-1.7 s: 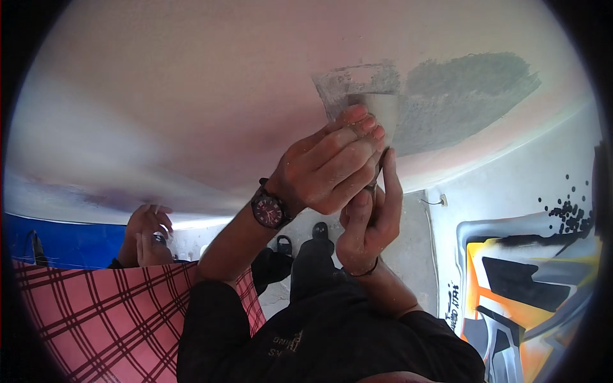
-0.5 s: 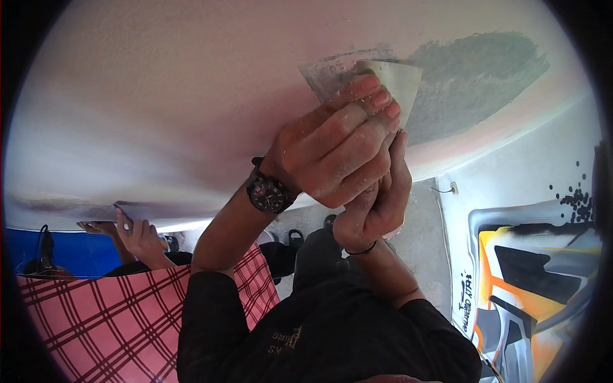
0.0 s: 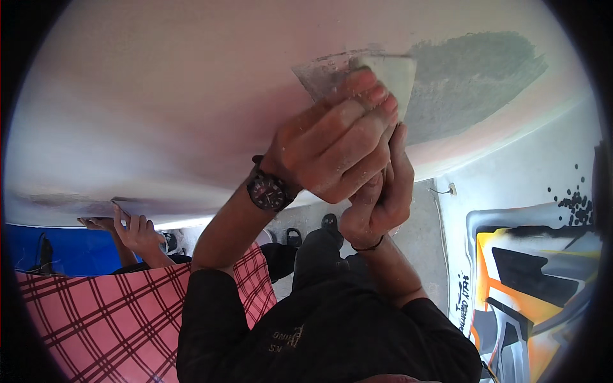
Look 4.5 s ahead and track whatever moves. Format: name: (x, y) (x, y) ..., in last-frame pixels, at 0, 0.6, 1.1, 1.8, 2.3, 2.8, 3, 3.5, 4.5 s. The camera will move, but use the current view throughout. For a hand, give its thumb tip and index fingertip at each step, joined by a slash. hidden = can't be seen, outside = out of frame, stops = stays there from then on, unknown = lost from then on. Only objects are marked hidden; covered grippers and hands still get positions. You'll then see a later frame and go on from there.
metal putty knife with wooden handle: (389, 100) (381, 110) (379, 111) (388, 105) (392, 104) (395, 105) (397, 102) (396, 102) (375, 110)
left hand: (386, 125)/(394, 117) (376, 127)/(382, 124) (378, 127)/(386, 122) (378, 124)/(388, 120) (383, 128)/(392, 122) (387, 123)/(394, 120) (391, 125)/(400, 119) (392, 124)/(402, 119) (373, 125)/(379, 120)

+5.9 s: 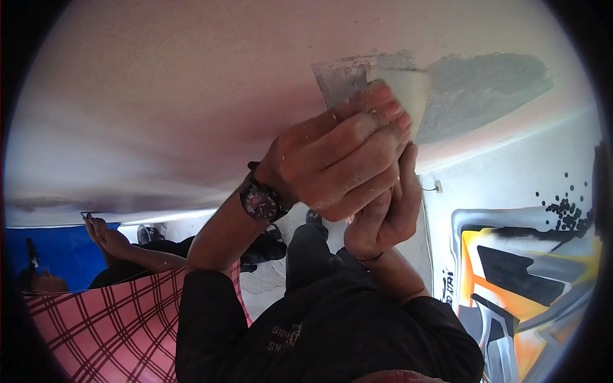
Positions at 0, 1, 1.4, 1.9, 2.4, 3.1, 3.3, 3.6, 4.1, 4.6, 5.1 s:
metal putty knife with wooden handle: (400, 113) (404, 116) (398, 108) (345, 124) (373, 123) (401, 120) (413, 116) (405, 119) (409, 113) (414, 108) (417, 110)
left hand: (393, 138)/(405, 132) (401, 136)/(410, 128) (390, 133)/(402, 123) (340, 151)/(345, 143) (371, 143)/(376, 138) (401, 143)/(408, 137) (411, 139)/(420, 134) (407, 138)/(413, 132) (411, 141)/(418, 138) (414, 136)/(425, 135) (412, 138)/(419, 132)
right hand: (384, 187)/(406, 145) (399, 181)/(411, 137) (389, 178)/(405, 136) (342, 201)/(357, 154) (366, 194)/(386, 148) (394, 192)/(412, 147) (404, 189)/(421, 146) (403, 181)/(425, 141) (402, 192)/(417, 149) (405, 189)/(423, 146) (404, 189)/(422, 148)

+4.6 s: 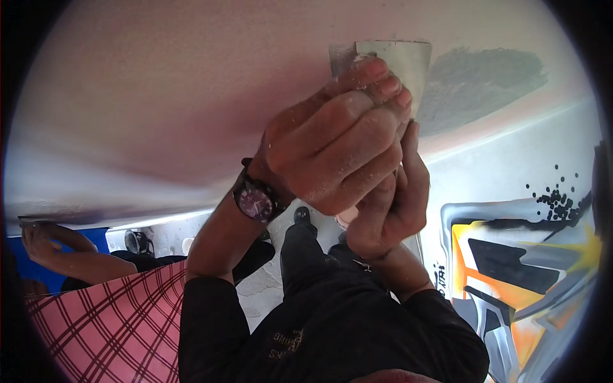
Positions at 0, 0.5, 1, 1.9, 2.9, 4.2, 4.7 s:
metal putty knife with wooden handle: (398, 90) (402, 93) (410, 183) (301, 240) (350, 210) (338, 226) (352, 162)
left hand: (399, 120)/(411, 117) (397, 122)/(405, 115) (359, 215)/(358, 211) (283, 215)/(300, 212) (305, 187)/(314, 183) (316, 194)/(318, 216) (275, 183)/(296, 207)
right hand: (391, 178)/(409, 132) (390, 179)/(409, 135) (411, 210)/(413, 189) (361, 255)/(360, 252) (365, 227)/(363, 215) (338, 240)/(339, 202) (336, 173)/(331, 128)

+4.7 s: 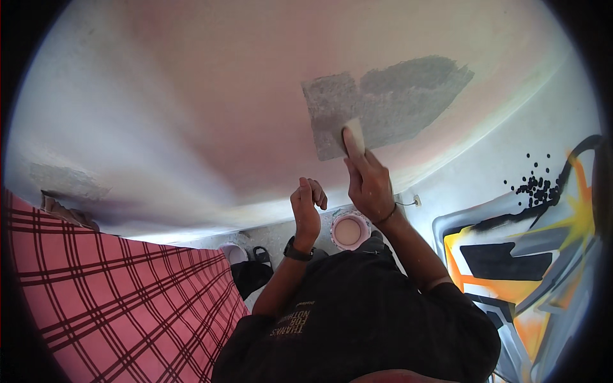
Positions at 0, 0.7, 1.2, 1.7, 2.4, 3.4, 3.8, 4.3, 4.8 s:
metal putty knife with wooden handle: (358, 155) (325, 125) (309, 132) (315, 124) (319, 123) (311, 133) (312, 126) (314, 132) (314, 124)
left hand: (301, 177)/(315, 198) (258, 190)/(279, 204) (209, 171)/(215, 158) (218, 174)/(223, 158) (215, 177)/(224, 158) (219, 174)/(225, 157) (215, 168)/(220, 160) (306, 119)/(329, 128) (301, 99)/(331, 123)
right hand: (347, 165)/(345, 133) (316, 124)/(318, 90) (304, 134)/(309, 99) (313, 131)/(318, 94) (314, 130)/(320, 95) (308, 137)/(312, 100) (307, 135)/(310, 96) (313, 140)/(313, 103) (313, 131)/(315, 95)

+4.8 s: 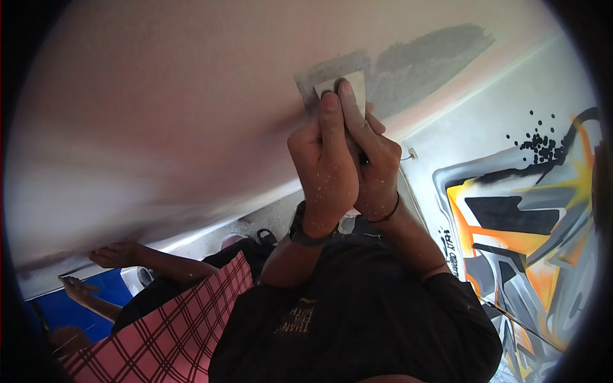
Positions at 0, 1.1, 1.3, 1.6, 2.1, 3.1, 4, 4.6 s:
metal putty knife with wooden handle: (345, 117) (347, 116) (348, 107) (365, 191) (370, 206) (389, 223) (396, 157) (430, 136)
left hand: (330, 89)/(365, 113) (341, 94)/(354, 118) (339, 94)/(355, 115) (335, 159)/(338, 158) (340, 197)/(337, 207) (375, 215)/(370, 225) (381, 152)/(386, 156) (412, 132)/(416, 133)
right hand: (339, 123)/(341, 79) (353, 124)/(368, 90) (352, 126)/(368, 85) (372, 191)/(371, 177) (386, 208)/(382, 203) (394, 227)/(395, 224) (403, 173)/(400, 169) (440, 147)/(437, 151)

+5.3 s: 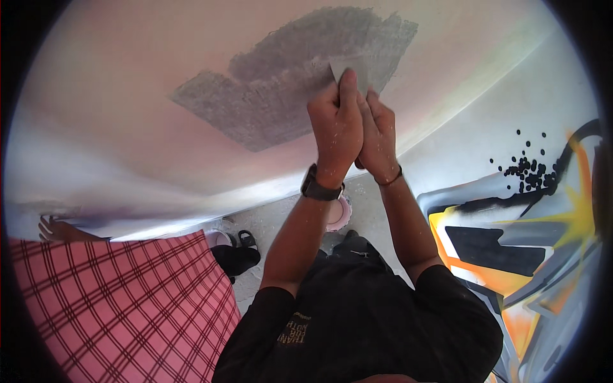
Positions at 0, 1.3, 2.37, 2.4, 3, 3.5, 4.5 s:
metal putty knife with wooden handle: (354, 96) (357, 179) (373, 224) (374, 224) (394, 225) (396, 201) (396, 169)
left hand: (350, 74)/(357, 105) (339, 169)/(341, 168) (311, 224)/(309, 238) (308, 223)/(305, 238) (335, 95)/(269, 68) (344, 95)/(262, 74) (379, 180)/(380, 183)
right hand: (357, 96)/(347, 107) (370, 186)/(368, 185) (396, 195)/(387, 213) (393, 198)/(386, 216) (415, 197)/(409, 213) (411, 174)/(408, 191) (431, 162)/(414, 168)

